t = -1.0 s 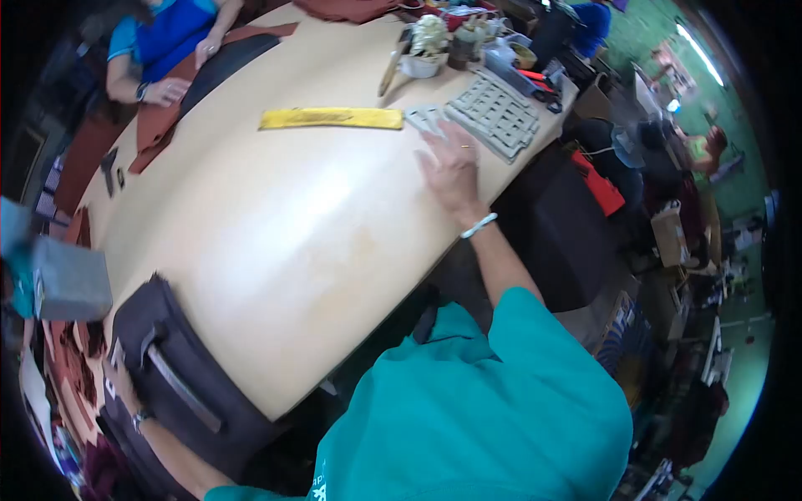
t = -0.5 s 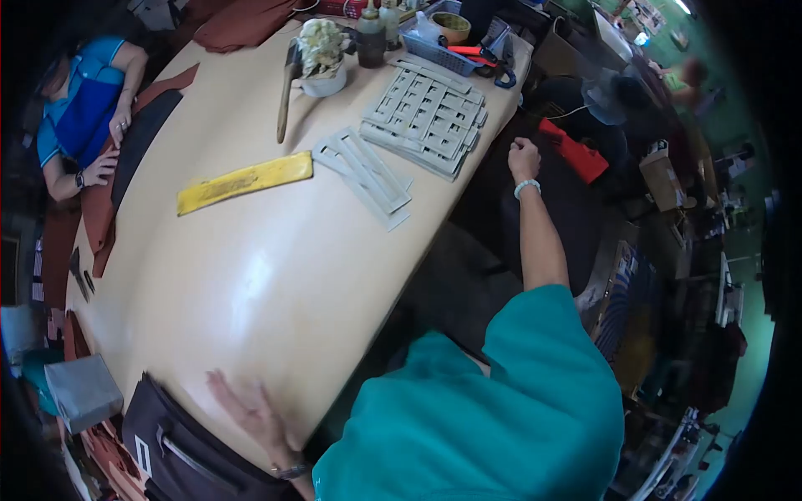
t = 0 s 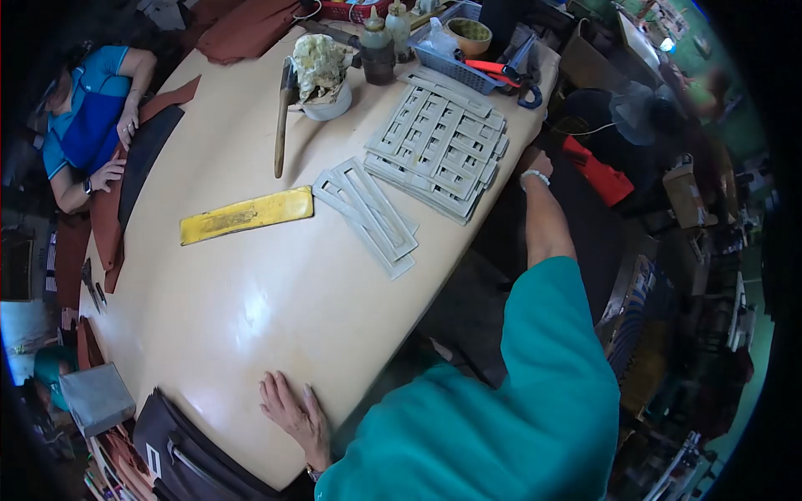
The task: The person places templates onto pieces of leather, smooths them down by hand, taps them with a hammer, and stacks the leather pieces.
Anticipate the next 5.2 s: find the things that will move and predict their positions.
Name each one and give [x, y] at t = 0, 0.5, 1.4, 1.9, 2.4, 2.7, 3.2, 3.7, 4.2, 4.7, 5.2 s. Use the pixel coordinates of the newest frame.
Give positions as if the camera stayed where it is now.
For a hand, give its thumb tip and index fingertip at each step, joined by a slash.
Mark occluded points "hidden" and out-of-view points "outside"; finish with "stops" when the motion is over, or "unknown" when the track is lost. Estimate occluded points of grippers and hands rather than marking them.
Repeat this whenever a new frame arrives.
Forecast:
dark brown leather piece: [576, 228] [587, 233] [277, 339] [294, 405] [302, 376] [289, 406] [288, 410] [319, 385] [311, 376] [312, 381] [315, 371]
long yellow template strip: [246, 214] [246, 214] [246, 214] [246, 214] [246, 214] [229, 216] [201, 372] [278, 385] [255, 370] [260, 378] [247, 368]
right hand: [526, 150]/[527, 155] [547, 159]/[545, 164] [233, 424]/[205, 391] [312, 401]/[283, 366] [269, 274]/[263, 247] [229, 229]/[216, 197] [242, 404]/[211, 373] [349, 359]/[337, 319] [315, 327]/[289, 278] [314, 340]/[300, 300] [302, 323]/[290, 302]

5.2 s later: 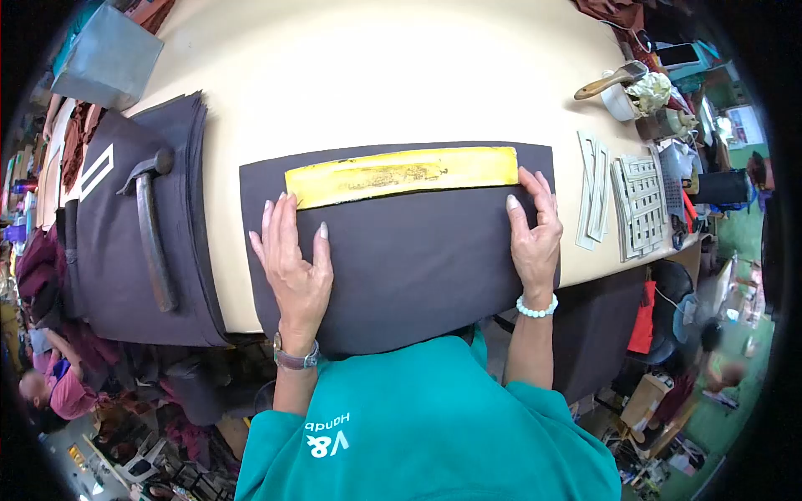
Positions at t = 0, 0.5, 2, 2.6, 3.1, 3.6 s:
right hand: [512, 200]/[521, 175] [500, 205]/[506, 180] [495, 205]/[507, 172] unknown

